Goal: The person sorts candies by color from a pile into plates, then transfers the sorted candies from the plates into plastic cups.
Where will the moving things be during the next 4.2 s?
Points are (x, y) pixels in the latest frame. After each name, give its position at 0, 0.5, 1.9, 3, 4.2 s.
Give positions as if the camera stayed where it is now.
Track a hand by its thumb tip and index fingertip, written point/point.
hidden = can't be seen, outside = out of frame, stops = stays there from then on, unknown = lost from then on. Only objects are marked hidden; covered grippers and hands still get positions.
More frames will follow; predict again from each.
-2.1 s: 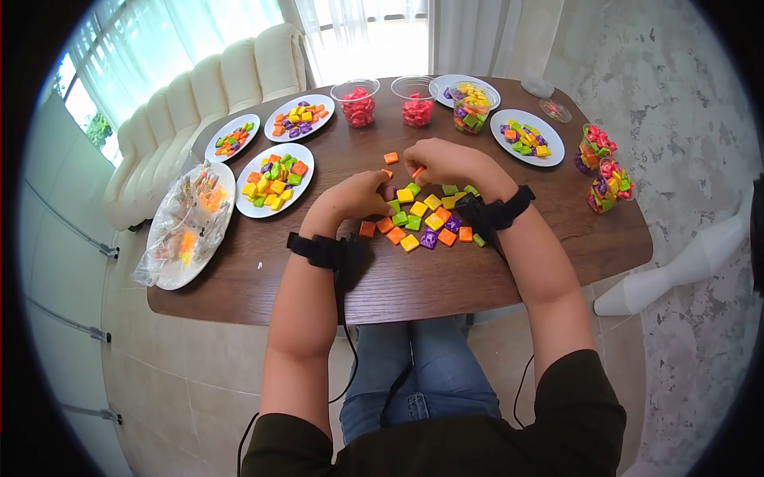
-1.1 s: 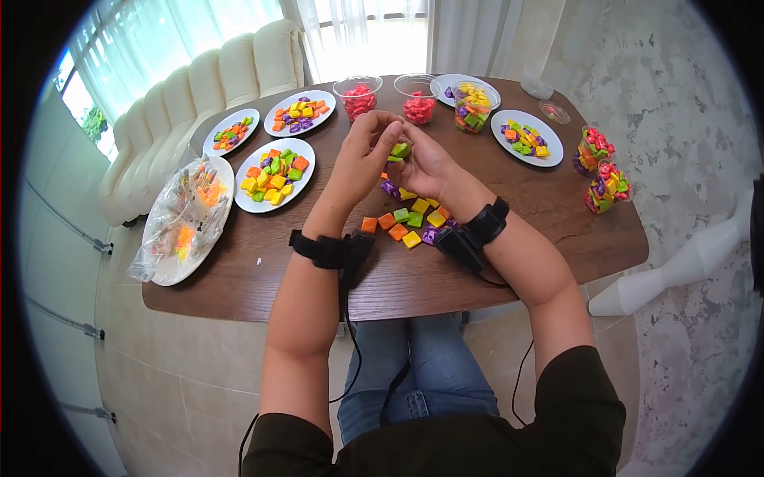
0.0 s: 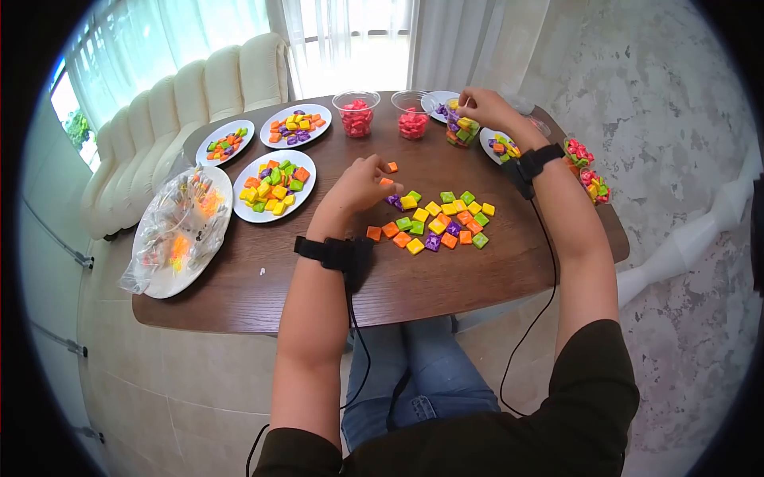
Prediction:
left hand: (396, 191)/(384, 171) (397, 239)/(399, 195) (390, 144)/(402, 152) (397, 182)/(387, 178) (380, 149)/(389, 150)
right hand: (458, 119)/(463, 108) (465, 232)/(441, 185) (415, 155)/(410, 144) (425, 179)/(422, 169) (430, 192)/(427, 178)

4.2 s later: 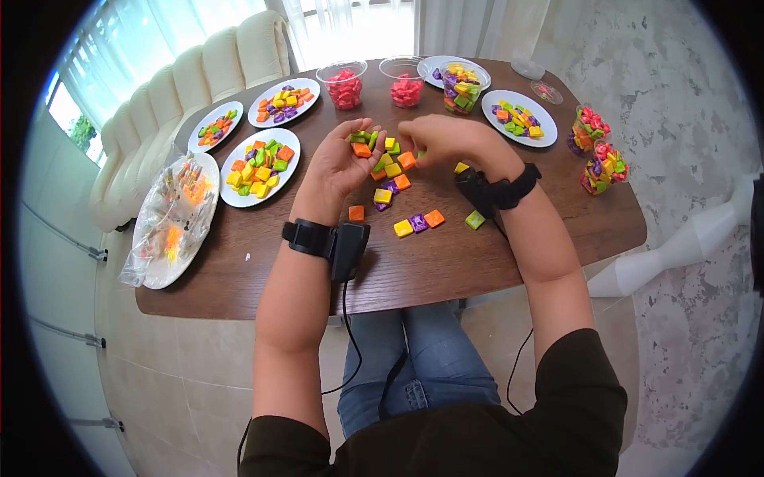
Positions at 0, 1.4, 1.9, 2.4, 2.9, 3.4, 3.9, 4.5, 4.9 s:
handful of orange and green candies: (363, 143) (403, 96) (400, 57) (401, 85) stops
handful of mostly yellow candies: hidden hidden hidden hidden hidden hidden hidden (396, 128) (460, 168)
left hand: (360, 121)/(370, 122) (322, 93)/(338, 90) (307, 106)/(315, 104) (301, 109)/(310, 107) (317, 110)/(322, 110) (353, 121)/(356, 116) (364, 123)/(370, 119) (378, 124)/(398, 131) (379, 143)/(371, 137)
right hand: (418, 166)/(415, 150) (392, 75)/(388, 83) (390, 63)/(404, 54) (354, 150)/(347, 134) (388, 156)/(383, 148) (407, 161)/(389, 145) (417, 172)/(403, 150) (397, 142)/(392, 123) (464, 174)/(461, 152)

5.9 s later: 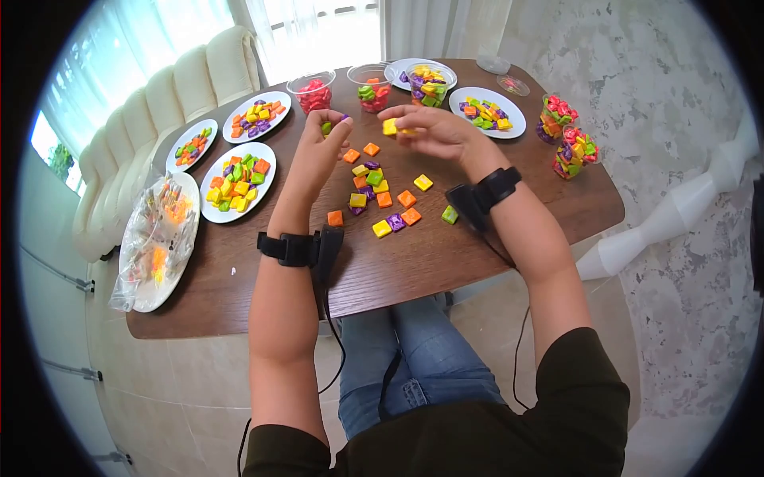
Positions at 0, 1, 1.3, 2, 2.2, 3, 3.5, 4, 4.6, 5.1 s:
handful of mostly yellow candies: (393, 126) (498, 84) (491, 97) hidden hidden hidden hidden hidden hidden hidden
handful of mixed-color candies: hidden hidden hidden hidden hidden (441, 125) (432, 134) (438, 123) (420, 134) (419, 137)
green square candy: (450, 215) (450, 215) (450, 215) (450, 215) (450, 215) (450, 215) (450, 215) (451, 212) (418, 132) (411, 137)
orange square candy: (411, 216) (411, 216) (411, 216) (411, 216) (411, 216) (411, 216) (411, 216) (411, 216) (411, 216) (420, 178)
left hand: (353, 123)/(344, 123) (350, 136)/(341, 128) (349, 146)/(339, 136) (362, 214)/(357, 189) (370, 190)/(359, 170) (418, 201)/(411, 186) (448, 131)/(443, 110) (460, 220)/(461, 203) (431, 143)/(419, 123) (431, 183)/(424, 168)
right hand: (397, 133)/(384, 125) (484, 92)/(489, 86) (489, 102)/(491, 93) (420, 193)/(410, 177) (397, 162)/(393, 156) (436, 104)/(425, 117) (437, 98)/(419, 119) (440, 96)/(424, 114) (420, 109)/(404, 126) (418, 114)/(405, 128)

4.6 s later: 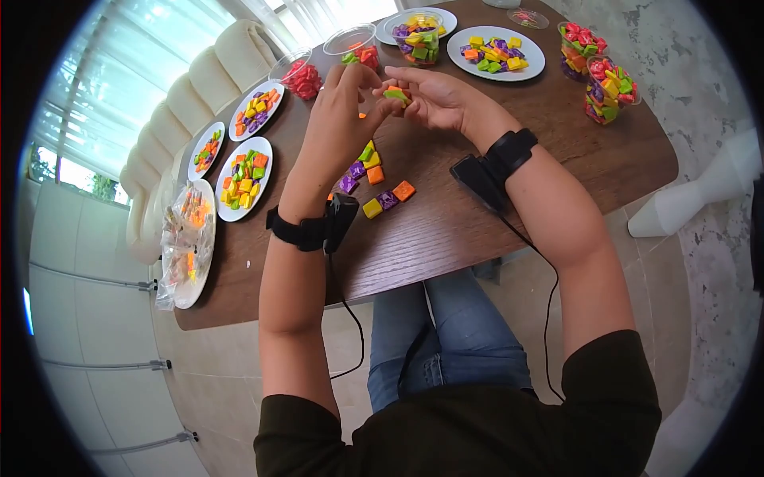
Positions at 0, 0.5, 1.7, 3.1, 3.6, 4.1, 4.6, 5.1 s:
handful of mixed-color candies: (398, 97) (399, 99) (386, 117) (465, 42) (494, 39) hidden hidden hidden
orange square candy: (403, 191) (403, 148) hidden hidden hidden hidden hidden hidden
purple square candy: (387, 200) (387, 200) (388, 111) hidden hidden hidden hidden hidden
left hand: (396, 108)/(376, 88) (407, 155)/(396, 138) (380, 130)/(361, 111) (312, 112)/(300, 113) (302, 120)/(292, 120) (304, 121)/(298, 120) (329, 143)/(337, 119) (344, 170)/(344, 141)
right hand: (390, 68)/(377, 92) (391, 73)/(381, 93) (373, 88)/(364, 115) (449, 29)/(453, 33) (490, 39)/(493, 29) (383, 82)/(380, 73) (377, 123)/(369, 120) (380, 170)/(355, 146)

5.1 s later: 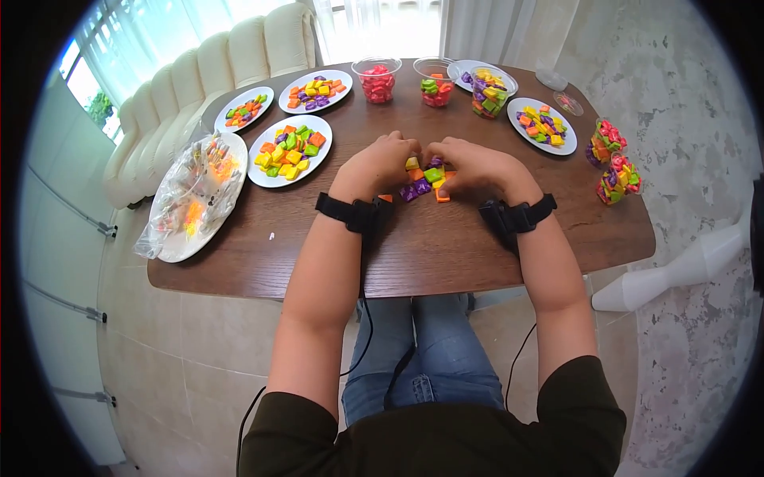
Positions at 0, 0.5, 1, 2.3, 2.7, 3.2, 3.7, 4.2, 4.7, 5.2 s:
handful of orange, purple and yellow candies: hidden (452, 168) (444, 141) (452, 145) (443, 151) (461, 132) (444, 148) (461, 130) (449, 146) (459, 128)
orange square candy: (386, 197) (386, 197) (386, 197) (386, 197) (386, 197) (386, 197) (386, 197) (383, 206) (415, 131) hidden
left hand: (409, 178)/(416, 154) (409, 170)/(411, 164) (422, 129)/(421, 121) (401, 169)/(395, 160) (440, 141)/(427, 123) (425, 207)/(423, 185) (446, 137)/(444, 115) (398, 204)/(393, 175) (424, 146)/(421, 128) (422, 157)/(408, 143)
right hand: (447, 189)/(429, 161) (456, 186)/(449, 171) (449, 134)/(441, 132) (449, 126)/(439, 133) (448, 121)/(433, 137) (465, 114)/(451, 120) (451, 117)/(435, 134) (466, 109)/(449, 118) (452, 119)/(438, 134) (454, 109)/(450, 113)

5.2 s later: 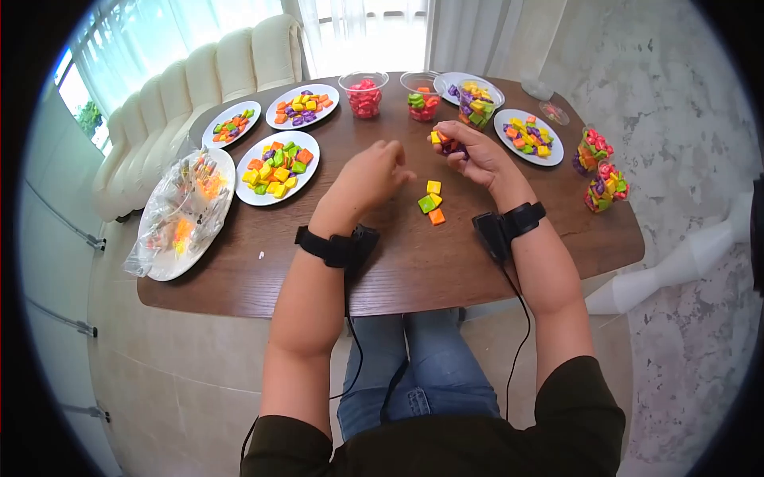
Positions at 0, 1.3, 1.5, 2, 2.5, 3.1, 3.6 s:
handful of orange, purple and yellow candies: (446, 143) (421, 92) stops
green square candy: (426, 204) (420, 204) (422, 201) (425, 187) (429, 163) hidden hidden
yellow square candy: (434, 199) (433, 199) (432, 199) (427, 194) (422, 188) (422, 188) (439, 190)
left hand: (411, 174)/(396, 160) (398, 209)/(389, 183) (398, 209)/(390, 183) (397, 207)/(389, 183) stops
right hand: (442, 124)/(438, 129) (421, 224)/(418, 194) (422, 215)/(423, 193) (426, 201)/(425, 180) (429, 173)/(433, 157) (448, 128)/(450, 105) (436, 200)/(436, 192)

